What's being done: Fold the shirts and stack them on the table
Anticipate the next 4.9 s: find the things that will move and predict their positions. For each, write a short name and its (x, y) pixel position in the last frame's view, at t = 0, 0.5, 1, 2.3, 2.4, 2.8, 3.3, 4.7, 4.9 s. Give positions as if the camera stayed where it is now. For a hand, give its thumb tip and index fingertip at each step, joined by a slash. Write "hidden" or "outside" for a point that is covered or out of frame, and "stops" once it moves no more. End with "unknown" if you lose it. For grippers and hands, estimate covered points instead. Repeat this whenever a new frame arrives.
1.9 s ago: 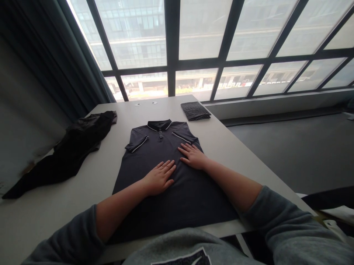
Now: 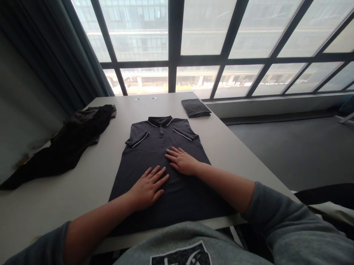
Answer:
left hand: (162, 189)/(169, 176) (170, 172)/(173, 164) (166, 154)/(166, 146) (163, 158)/(166, 150) (164, 155)/(167, 147) (166, 150)/(169, 147) (159, 165)/(164, 156) (168, 147)/(167, 139) (169, 150)/(166, 142)
right hand: (170, 164)/(165, 155) (178, 151)/(174, 141) (175, 153)/(175, 144) (172, 154)/(169, 147) (174, 154)/(169, 147) (173, 155)/(170, 149) (174, 154)/(171, 148) (169, 150)/(165, 148) (174, 149)/(173, 141)

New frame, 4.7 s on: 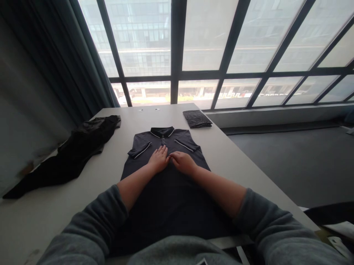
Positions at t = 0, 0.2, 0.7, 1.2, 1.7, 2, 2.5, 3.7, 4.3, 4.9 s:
left hand: (170, 158)/(168, 150) (171, 161)/(168, 152) (139, 181)/(137, 169) (132, 202)/(134, 186) (144, 211)/(151, 194) (124, 227)/(131, 206) (104, 237)/(102, 244) (119, 235)/(125, 228) (155, 211)/(160, 198) (153, 202)/(154, 184)
right hand: (171, 160)/(166, 159) (176, 159)/(174, 151) (175, 161)/(174, 151) (160, 224)/(150, 201) (172, 230)/(158, 225) (199, 209)/(186, 195) (151, 160)/(151, 162) (144, 135)/(145, 134) (154, 140)/(153, 136) (155, 135)/(156, 130)

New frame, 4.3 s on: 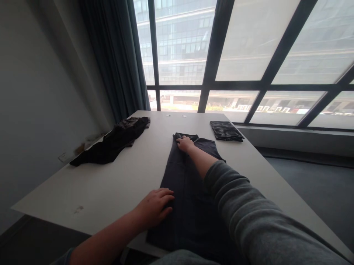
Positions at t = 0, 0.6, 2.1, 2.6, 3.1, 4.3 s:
dark navy polo shirt: (191, 185) (189, 179) hidden (192, 172) (187, 170) (183, 173)
left hand: (169, 210)/(175, 200) (168, 202)/(172, 185) (192, 214)/(199, 212) (239, 223)/(246, 225) (208, 204)/(208, 206) (172, 227)/(178, 217)

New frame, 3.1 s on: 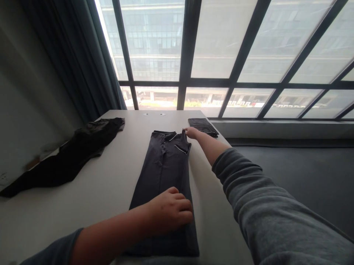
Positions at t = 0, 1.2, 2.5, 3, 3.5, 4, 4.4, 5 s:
left hand: (187, 218)/(187, 220) (149, 255)/(156, 238) (156, 250)/(154, 245) (148, 259)/(156, 252) (118, 244)/(126, 242) (118, 238)/(129, 244) (122, 234)/(130, 235) (128, 214)/(136, 211)
right hand: (182, 136)/(181, 132) (172, 164)/(167, 159) (191, 246)/(190, 248) (182, 246)/(177, 239) (191, 259)/(174, 247) (190, 245)/(176, 245) (188, 235)/(177, 227) (192, 210)/(189, 210)

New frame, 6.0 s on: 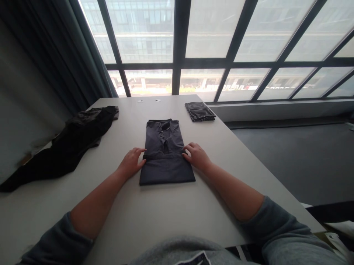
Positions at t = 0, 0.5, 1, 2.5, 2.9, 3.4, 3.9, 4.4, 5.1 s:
dark navy polo shirt: (165, 152) (165, 153) (166, 171) (167, 172) (167, 172) (167, 170) (169, 179) (169, 182) (169, 182)
left hand: (146, 160)/(147, 152) (163, 171)/(164, 158) (163, 196)/(166, 178) (151, 132)/(149, 128) (150, 132)/(149, 128) (149, 132)/(149, 128) (148, 153)/(149, 152) (146, 166)/(150, 166) (163, 151)/(165, 148)
right hand: (184, 154)/(183, 151) (170, 169)/(167, 156) (174, 196)/(170, 177) (175, 133)/(176, 128) (175, 133)/(175, 127) (176, 133)/(177, 131) (186, 151)/(181, 149) (189, 161)/(183, 160) (183, 145)/(177, 144)

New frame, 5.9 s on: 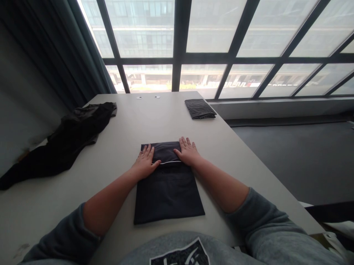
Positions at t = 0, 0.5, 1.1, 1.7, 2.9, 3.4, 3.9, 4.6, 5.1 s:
dark navy polo shirt: (167, 181) (167, 181) (167, 181) (165, 177) (165, 157) stops
left hand: (159, 160)/(154, 147) (144, 165)/(144, 157) (139, 206)/(144, 189) (137, 204)/(149, 202) (141, 145)/(139, 147) (138, 142)/(139, 147) (164, 155)/(162, 145) (146, 152)/(141, 143) (171, 155)/(168, 145)
right hand: (174, 149)/(180, 139) (187, 153)/(183, 140) (191, 205)/(180, 186) (194, 200)/(187, 199) (182, 140)/(180, 141) (180, 141)/(179, 141) (177, 140)/(174, 138) (175, 146)/(174, 137) (174, 145)/(170, 137)

